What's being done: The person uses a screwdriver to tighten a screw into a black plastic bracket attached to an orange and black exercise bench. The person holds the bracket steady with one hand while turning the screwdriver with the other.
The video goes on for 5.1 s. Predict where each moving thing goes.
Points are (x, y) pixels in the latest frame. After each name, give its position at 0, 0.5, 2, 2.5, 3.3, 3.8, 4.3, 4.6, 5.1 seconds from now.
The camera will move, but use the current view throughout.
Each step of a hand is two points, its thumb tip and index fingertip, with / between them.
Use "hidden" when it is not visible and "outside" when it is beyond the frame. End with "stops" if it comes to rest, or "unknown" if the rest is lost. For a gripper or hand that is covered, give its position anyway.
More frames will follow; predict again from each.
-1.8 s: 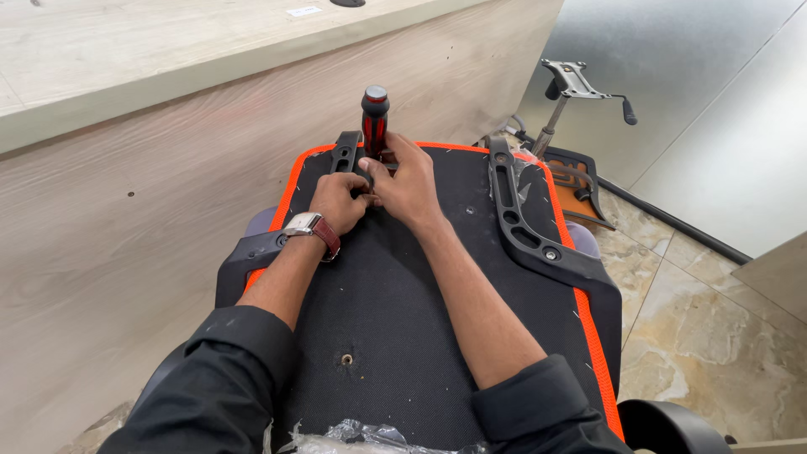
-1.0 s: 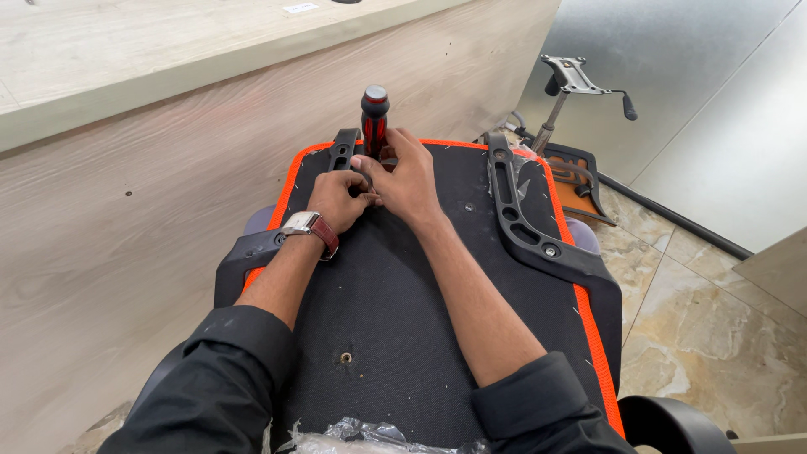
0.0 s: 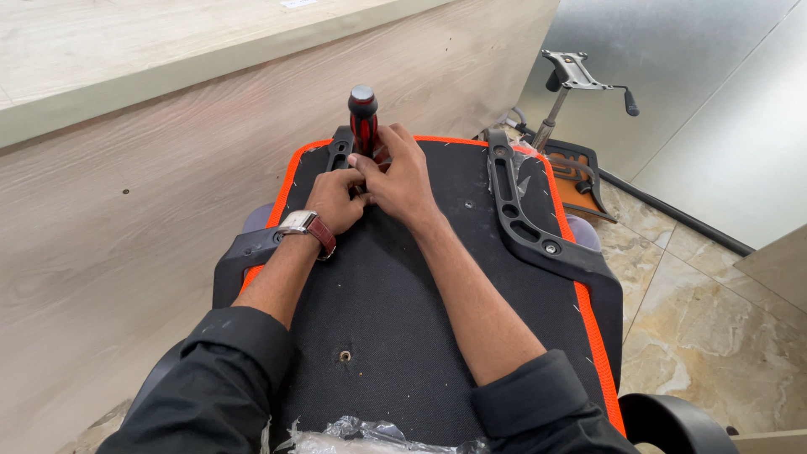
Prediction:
red and black screwdriver: (363, 127) (373, 124) (379, 126) (376, 128) stops
right hand: (353, 159)/(366, 142) (357, 152)/(374, 136) (360, 153)/(374, 120) (361, 157)/(374, 126) (365, 158)/(372, 126) (364, 156)/(374, 124) (361, 158)/(364, 128) (355, 166)/(371, 141) (359, 162)/(373, 130)

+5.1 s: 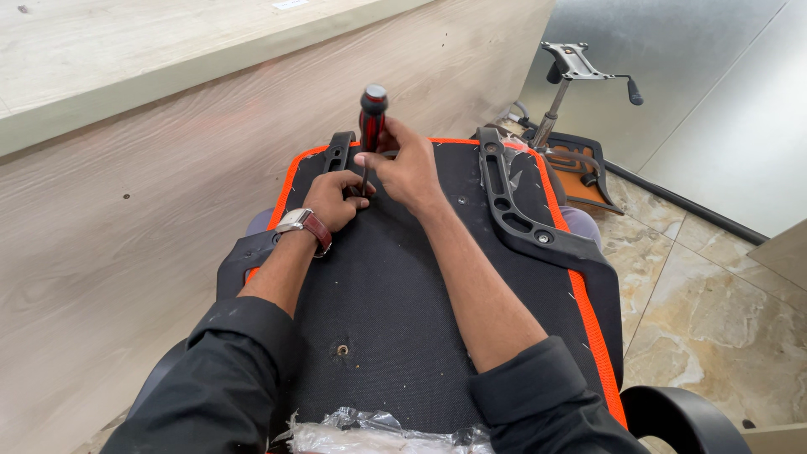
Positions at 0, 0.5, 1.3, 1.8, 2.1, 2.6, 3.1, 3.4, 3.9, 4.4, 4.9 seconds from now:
right hand: (356, 158)/(369, 126) (360, 155)/(370, 125) (353, 163)/(370, 139) (359, 160)/(374, 142) (350, 159)/(368, 132) (350, 160)/(367, 134) (348, 166)/(362, 146) (363, 150)/(370, 124) stops

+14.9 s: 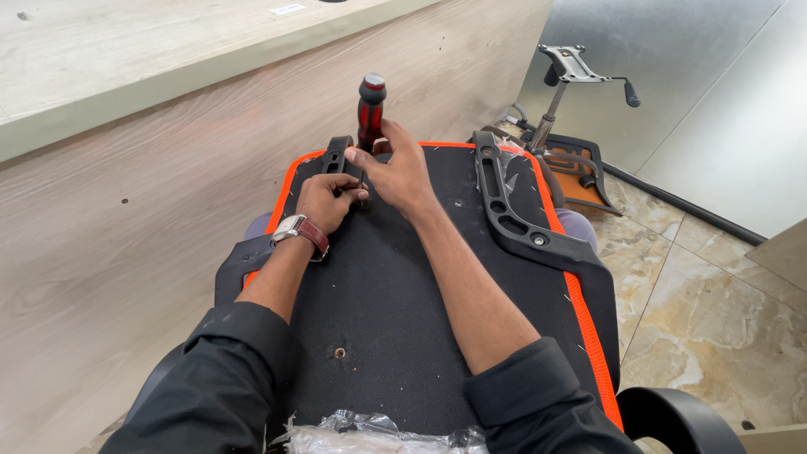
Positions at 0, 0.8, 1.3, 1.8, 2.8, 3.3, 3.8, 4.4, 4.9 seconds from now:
right hand: (348, 154)/(364, 133) (357, 148)/(361, 122) (359, 149)/(365, 126) (352, 148)/(359, 122) (348, 152)/(362, 131) (350, 152)/(368, 136) (353, 152)/(371, 133) (352, 149)/(362, 116) (352, 149)/(360, 125)

